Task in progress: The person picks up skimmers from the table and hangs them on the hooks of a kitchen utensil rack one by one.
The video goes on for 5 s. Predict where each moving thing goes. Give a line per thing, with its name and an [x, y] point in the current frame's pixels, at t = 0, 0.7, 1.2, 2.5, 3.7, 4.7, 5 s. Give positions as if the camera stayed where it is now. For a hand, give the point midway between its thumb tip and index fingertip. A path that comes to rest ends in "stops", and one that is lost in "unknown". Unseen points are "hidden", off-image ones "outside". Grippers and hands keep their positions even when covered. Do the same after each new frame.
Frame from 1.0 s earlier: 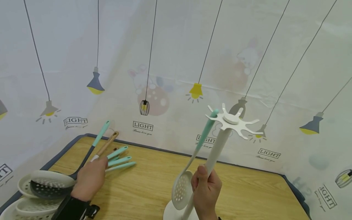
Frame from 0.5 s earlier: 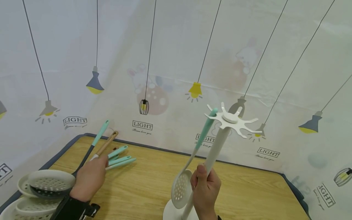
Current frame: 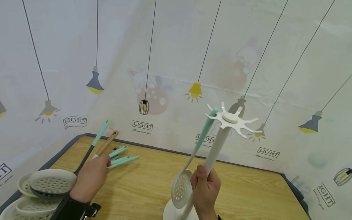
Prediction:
white skimmer with teal handle: [96, 170] [101, 168] [108, 167] [118, 165] [126, 165] [130, 163] [131, 161]
left hand: [114, 166] [121, 164] [127, 162] [133, 159] [139, 159] [140, 154] [142, 153]

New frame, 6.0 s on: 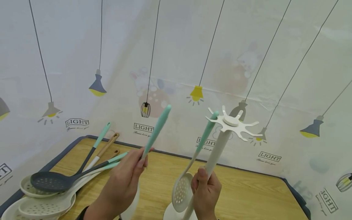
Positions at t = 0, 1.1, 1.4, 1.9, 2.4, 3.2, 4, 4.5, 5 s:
white skimmer with teal handle: [141, 161] [166, 164] [168, 163] [174, 164] [178, 166] [183, 167] [189, 169] stops
left hand: [151, 152] [173, 157] [174, 156] [179, 158] [182, 160] [187, 164] [191, 168] [190, 171] [177, 164]

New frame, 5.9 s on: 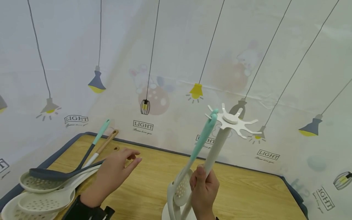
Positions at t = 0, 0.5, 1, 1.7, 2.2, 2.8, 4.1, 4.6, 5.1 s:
dark skimmer with teal handle: [89, 167] [89, 167] [90, 167] [92, 168] [92, 168] [93, 167] [100, 161] [110, 158] [118, 155]
left hand: [143, 156] [123, 155] [114, 158] [101, 164] [101, 163] [99, 164] [111, 157] [122, 154] [128, 153]

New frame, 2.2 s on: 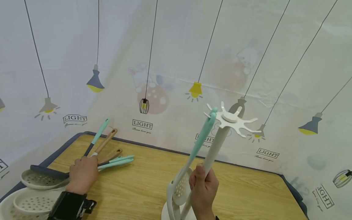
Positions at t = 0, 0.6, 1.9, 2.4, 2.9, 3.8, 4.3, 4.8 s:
dark skimmer with teal handle: [91, 168] [92, 167] [99, 160] [109, 157] [117, 154] [124, 155] [125, 154] [126, 151]
left hand: [100, 163] [99, 163] [110, 156] [121, 153] [127, 152] [132, 154] stops
right hand: [196, 167] [196, 166] [196, 167] [196, 167] [196, 171] [201, 179] [196, 179] [193, 174]

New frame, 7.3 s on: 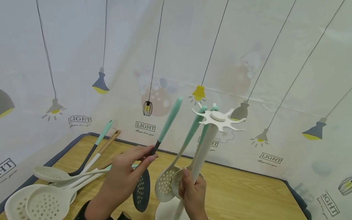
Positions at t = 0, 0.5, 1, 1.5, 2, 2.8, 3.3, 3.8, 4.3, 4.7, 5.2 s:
dark skimmer with teal handle: [153, 151] [162, 153] [165, 155] [171, 158] [174, 161] stops
left hand: [157, 150] [166, 152] [167, 154] [172, 158] [175, 162] [162, 164] [147, 161] [133, 154] [118, 153] [110, 153] [106, 156]

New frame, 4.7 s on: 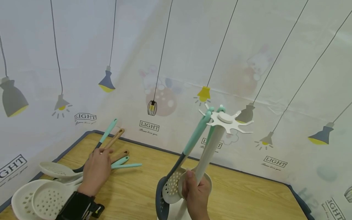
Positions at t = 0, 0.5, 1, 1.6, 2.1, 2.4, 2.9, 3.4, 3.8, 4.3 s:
white skimmer with wooden handle: [95, 160] [96, 160] [95, 160] [98, 161] [104, 163] [106, 165] [104, 162] [106, 160] [103, 156] [105, 154]
left hand: [115, 151] [110, 154] [109, 156] [109, 160] [113, 161] [116, 160] [118, 156] [120, 156] [118, 152] [120, 144]

